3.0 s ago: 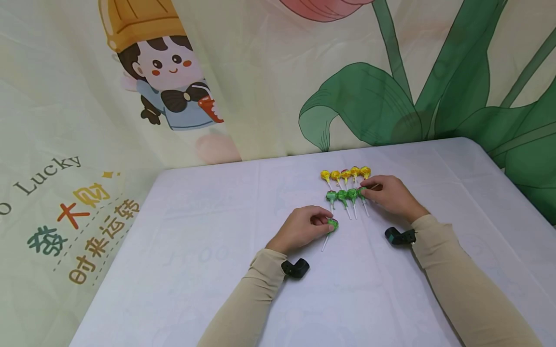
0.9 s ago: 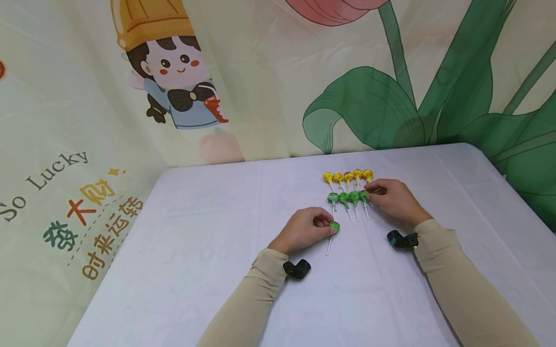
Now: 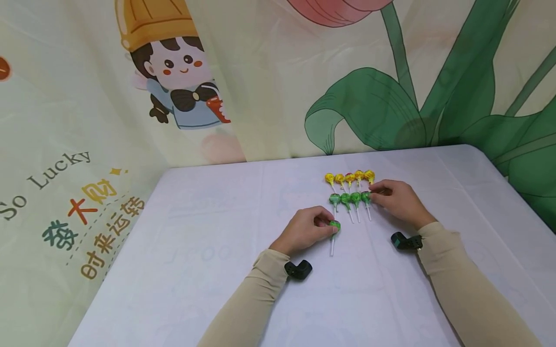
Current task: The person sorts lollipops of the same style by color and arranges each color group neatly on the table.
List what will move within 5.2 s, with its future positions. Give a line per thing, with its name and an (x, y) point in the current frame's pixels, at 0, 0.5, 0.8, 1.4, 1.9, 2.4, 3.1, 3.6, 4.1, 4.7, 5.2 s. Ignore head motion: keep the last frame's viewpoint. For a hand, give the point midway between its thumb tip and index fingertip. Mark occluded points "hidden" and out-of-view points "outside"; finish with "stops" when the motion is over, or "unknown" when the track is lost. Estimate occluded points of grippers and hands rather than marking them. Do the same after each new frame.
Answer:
green lollipop: (334, 230) (333, 227) (334, 226) (334, 226) (336, 224) (342, 215) (357, 204) (367, 195) (375, 194) (379, 190) (380, 194)
left hand: (320, 225) (320, 220) (321, 220) (322, 219) (323, 217) (328, 210) (341, 197) (353, 188) (360, 188) stops
right hand: (354, 193) (357, 194) (359, 196) (364, 199) (365, 204) (366, 213) (367, 213) (375, 210) stops

